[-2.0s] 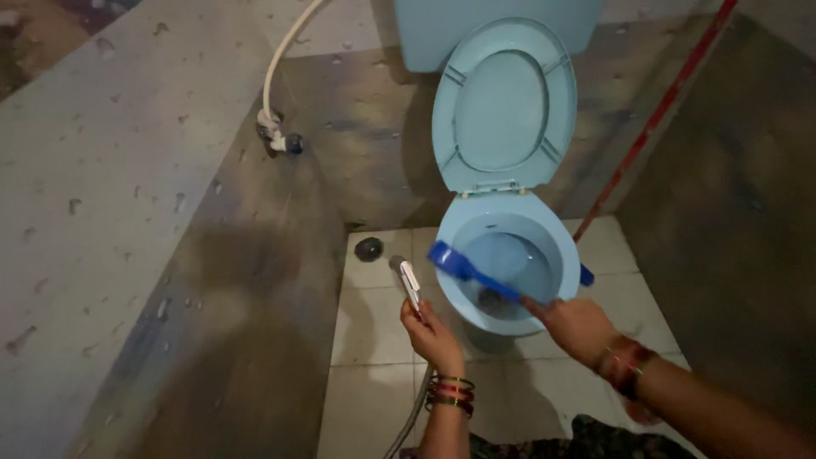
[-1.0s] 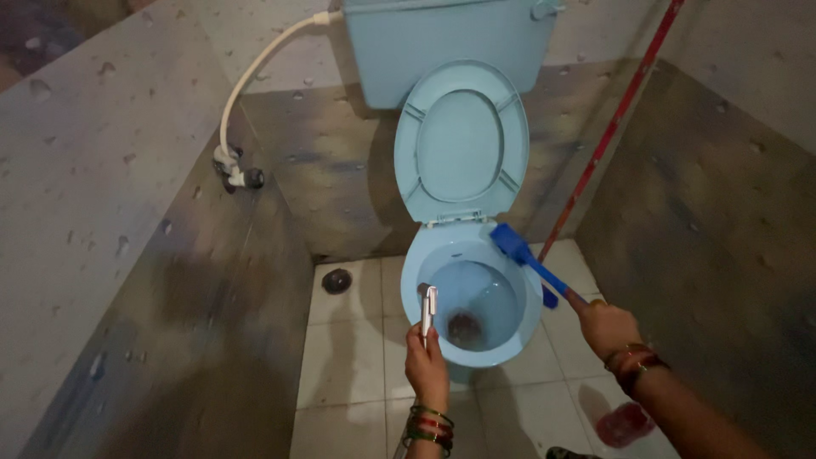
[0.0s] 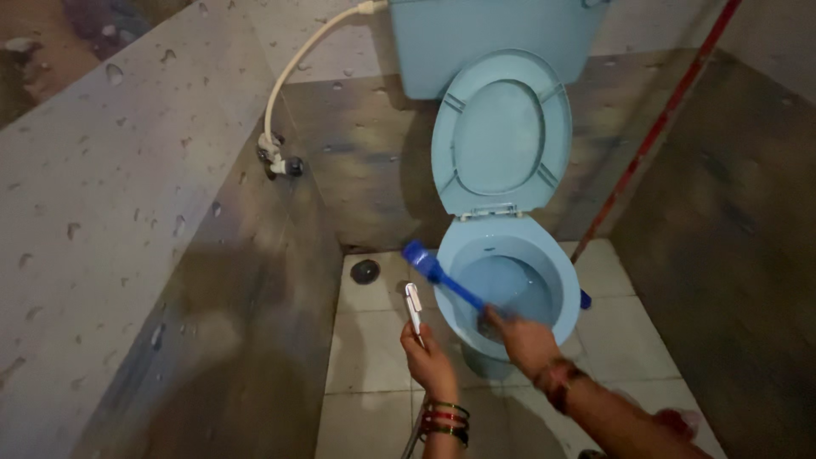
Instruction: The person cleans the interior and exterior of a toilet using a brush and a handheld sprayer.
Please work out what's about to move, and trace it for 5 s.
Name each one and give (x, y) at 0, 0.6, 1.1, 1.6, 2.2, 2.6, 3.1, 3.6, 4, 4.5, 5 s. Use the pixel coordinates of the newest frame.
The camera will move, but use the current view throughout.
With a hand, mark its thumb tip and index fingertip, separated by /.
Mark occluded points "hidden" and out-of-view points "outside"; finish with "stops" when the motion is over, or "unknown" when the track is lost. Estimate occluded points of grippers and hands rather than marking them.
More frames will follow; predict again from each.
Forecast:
blue toilet brush: (458, 288) (567, 290) (480, 276) (518, 288) (490, 298) (511, 300) (529, 304) (482, 305) (484, 297) (489, 325) (486, 327)
chrome handheld sprayer: (413, 310) (427, 311) (454, 310) (461, 309) (459, 310) (457, 311) (460, 312) (456, 312) (456, 312) (449, 310) (449, 308)
left hand: (423, 325)/(414, 322) (436, 326)/(426, 322) (460, 332)/(451, 325) (465, 331)/(457, 324) (464, 331)/(453, 323) (463, 333)/(455, 325) (463, 331)/(454, 324) (461, 332)/(452, 326) (460, 333)/(451, 326) (456, 331)/(446, 327) (455, 329)/(445, 324)
right hand: (514, 332)/(487, 302) (606, 353)/(587, 317) (516, 334)/(508, 298) (540, 337)/(540, 327) (517, 347)/(514, 320) (537, 344)/(536, 323) (551, 336)/(552, 329) (520, 350)/(516, 324) (518, 349)/(517, 322) (519, 364)/(515, 341) (519, 375)/(515, 347)

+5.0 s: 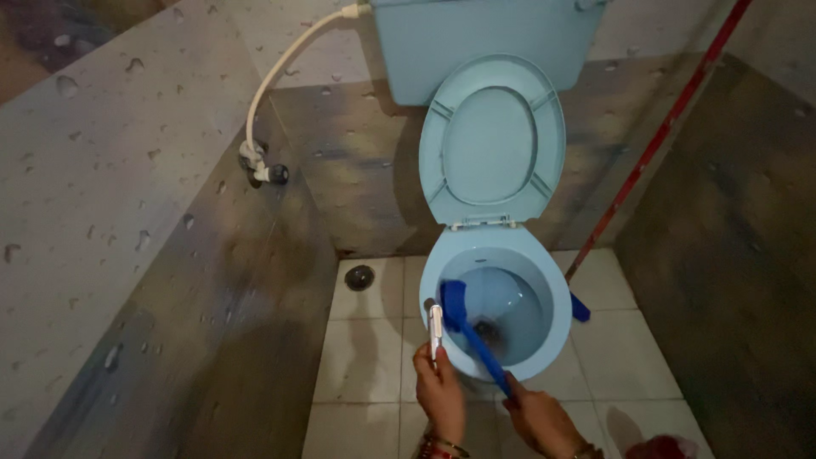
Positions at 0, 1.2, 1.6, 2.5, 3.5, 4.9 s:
blue toilet brush: (478, 344) (478, 305) (491, 298) (497, 308) (487, 322) (517, 381)
chrome handheld sprayer: (435, 326) (427, 327) (430, 327) (439, 330) (436, 328) (417, 330)
right hand: (511, 398)/(507, 366) (499, 364)/(502, 339) (506, 353)/(510, 323) (513, 362)/(514, 343) (517, 364)/(512, 341) (574, 452)/(560, 412)

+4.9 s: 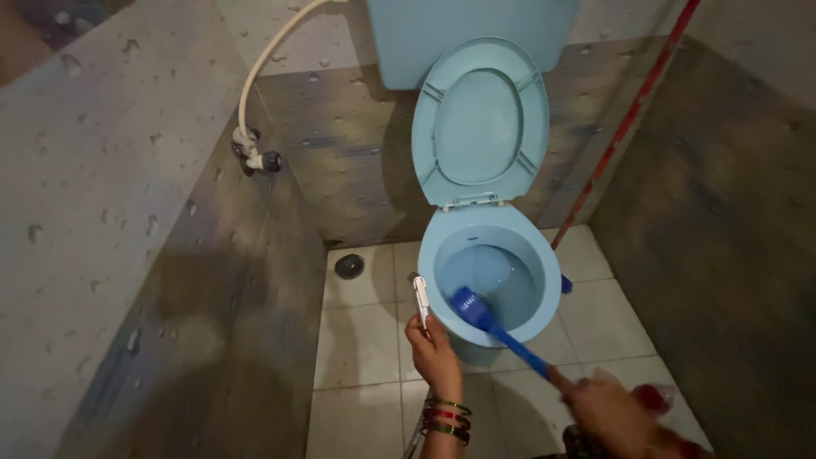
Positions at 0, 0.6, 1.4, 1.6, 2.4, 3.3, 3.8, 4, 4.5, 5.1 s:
blue toilet brush: (513, 344) (503, 248) (485, 247) (536, 241) (550, 266) (529, 249) (544, 231) (571, 246) (561, 252) (518, 358)
chrome handheld sprayer: (421, 301) (422, 301) (429, 299) (434, 297) (459, 300) (469, 305) (459, 303) (456, 299) (460, 298) (426, 305)
left hand: (430, 320)/(426, 316) (430, 318)/(422, 316) (437, 318)/(429, 315) (443, 317)/(432, 311) (460, 320)/(454, 310) (469, 319)/(464, 305) (462, 317)/(454, 306) (458, 314)/(451, 304) (463, 313)/(455, 303) (433, 321)/(424, 315)
right hand: (568, 401)/(553, 368) (528, 292)/(522, 267) (543, 272)/(520, 256) (577, 278)/(561, 257) (591, 314)/(575, 285) (569, 269)/(554, 256) (569, 273)/(569, 260) (596, 278)/(590, 267) (613, 282)/(586, 259) (587, 427)/(558, 380)

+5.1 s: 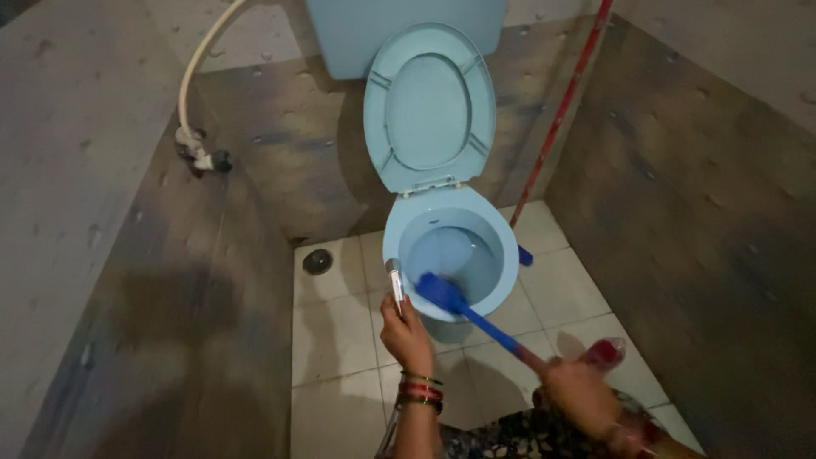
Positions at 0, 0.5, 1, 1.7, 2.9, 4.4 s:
blue toilet brush: (487, 328) (449, 286) (433, 269) (436, 216) (420, 251) (427, 321)
left hand: (404, 299)/(395, 294) (402, 294)/(395, 290) (406, 293)/(398, 287) (405, 294)/(396, 286) (409, 293)/(397, 286) (413, 299)/(411, 299)
right hand: (552, 383)/(525, 344) (506, 330)/(483, 300) (486, 294)/(463, 277) (465, 236)/(458, 230) (459, 284)/(446, 266) (471, 332)/(457, 311)

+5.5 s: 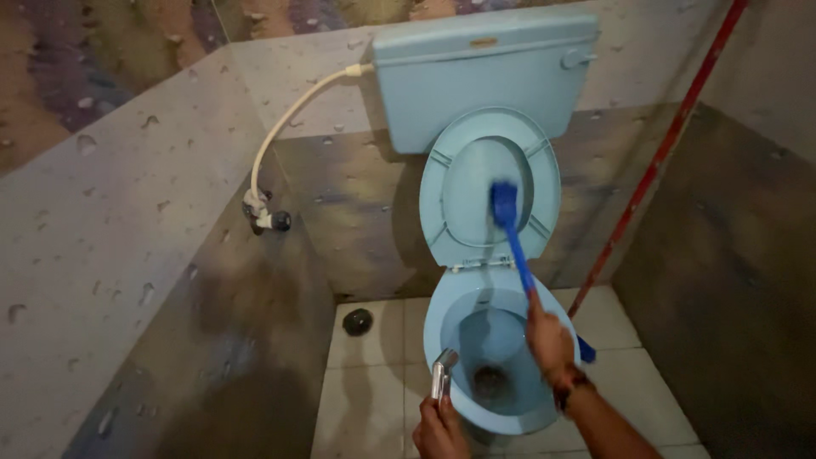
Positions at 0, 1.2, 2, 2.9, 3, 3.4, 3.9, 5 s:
blue toilet brush: (516, 250) (562, 177) (490, 171) (501, 157) (547, 167) (497, 167) (555, 201) (562, 272)
right hand: (532, 310)/(534, 285) (605, 251)/(597, 211) (565, 215)/(528, 192) (561, 228)/(540, 191) (576, 243)/(576, 211) (549, 235)/(533, 199) (582, 292)/(583, 249) (579, 338)/(584, 315)

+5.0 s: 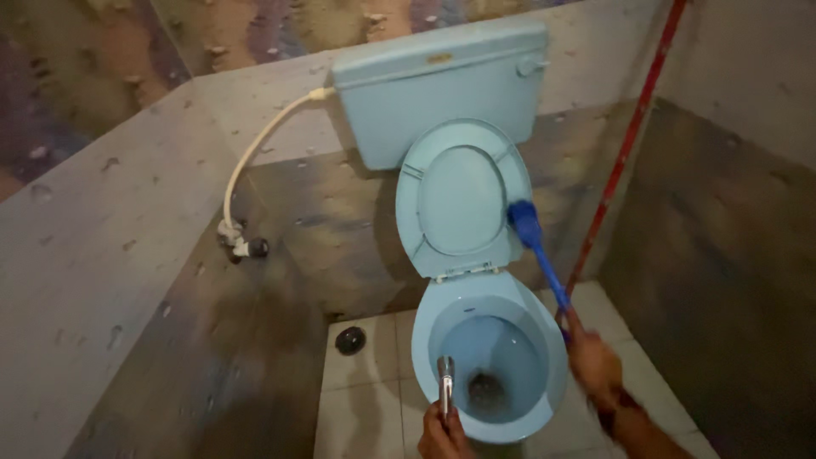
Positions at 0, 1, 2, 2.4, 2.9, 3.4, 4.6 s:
blue toilet brush: (544, 265) (515, 281) (469, 277) (458, 286) (428, 214) (431, 230) (447, 306)
chrome handheld sprayer: (445, 384) (429, 375) (407, 378) (410, 379) (400, 378) (405, 385) (414, 376)
left hand: (450, 408)/(438, 400) (436, 396)/(427, 391) (413, 402)/(406, 396) (419, 400)/(410, 396) (409, 402)/(403, 399) (412, 402)/(406, 398) (421, 394)/(413, 391)
right hand: (566, 329)/(569, 306) (523, 339)/(532, 314) (524, 323)/(501, 297) (501, 345)/(490, 317) (454, 279)/(453, 251) (455, 296)/(454, 267) (484, 335)/(476, 316)

